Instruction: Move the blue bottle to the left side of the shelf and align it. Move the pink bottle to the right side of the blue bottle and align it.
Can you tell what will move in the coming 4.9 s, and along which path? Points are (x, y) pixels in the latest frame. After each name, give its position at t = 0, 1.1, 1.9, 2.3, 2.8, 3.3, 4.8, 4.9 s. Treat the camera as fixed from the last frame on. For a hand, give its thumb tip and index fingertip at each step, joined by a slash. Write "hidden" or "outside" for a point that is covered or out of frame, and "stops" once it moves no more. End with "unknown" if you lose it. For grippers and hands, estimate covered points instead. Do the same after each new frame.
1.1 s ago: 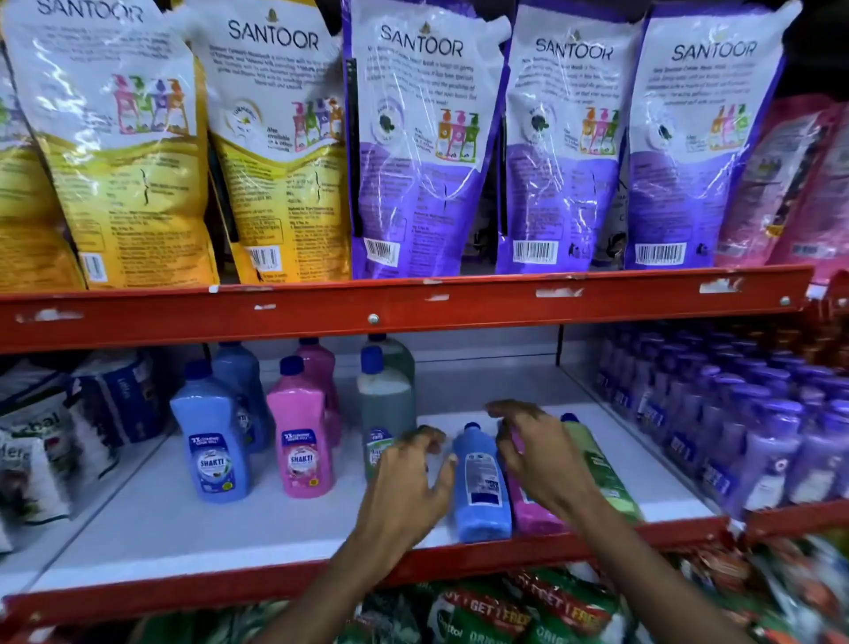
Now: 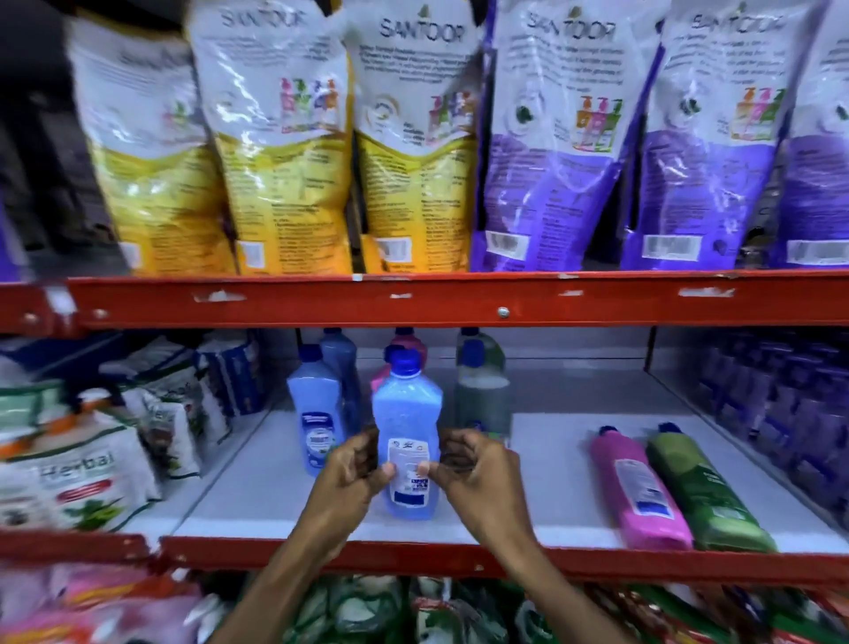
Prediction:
blue cleaner bottle: (407, 436) (304, 449) (292, 456) stops
pink cleaner bottle: (639, 487) (639, 487) (639, 487) (639, 487) (642, 483) (501, 449) (395, 457) (394, 461)
left hand: (393, 465)/(403, 430) (297, 492)/(282, 454) (375, 505)/(351, 435) (576, 495)/(552, 440) (650, 488)/(626, 486) (482, 483)/(490, 451) (391, 503)/(366, 462) (382, 504)/(355, 453)
right hand: (419, 466)/(426, 442) (323, 485)/(325, 451) (438, 470)/(443, 404) (630, 477)/(649, 427) (676, 514)/(667, 506) (515, 495)/(523, 458) (416, 501)/(414, 457) (433, 496)/(435, 448)

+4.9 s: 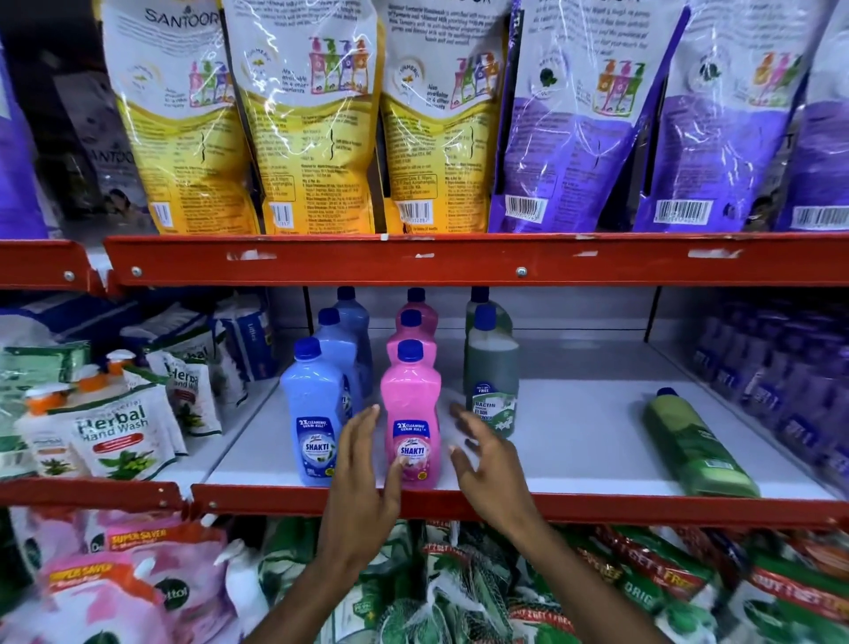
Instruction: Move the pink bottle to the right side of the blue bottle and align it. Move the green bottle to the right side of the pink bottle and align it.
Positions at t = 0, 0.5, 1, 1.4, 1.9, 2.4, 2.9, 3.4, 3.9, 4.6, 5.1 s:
green cleaner bottle: (698, 445) (698, 445) (694, 443) (622, 406) (513, 404) (504, 407) (506, 410) stops
left hand: (402, 453)/(375, 408) (608, 462)/(584, 395) (692, 444)/(673, 448) (602, 452)/(605, 407) (483, 448)/(488, 404) (490, 452)/(479, 426) (495, 457)/(477, 430) (460, 479)/(440, 452) (446, 465)/(385, 427) (359, 460)/(293, 437) (351, 465)/(293, 420)
right hand: (448, 447)/(450, 404) (665, 444)/(677, 394) (725, 452)/(723, 462) (645, 442)/(650, 406) (543, 431)/(539, 390) (523, 445)/(513, 406) (541, 435)/(522, 410) (509, 477)/(540, 420) (468, 461)/(523, 435) (398, 463)/(459, 414) (377, 458)/(428, 434)

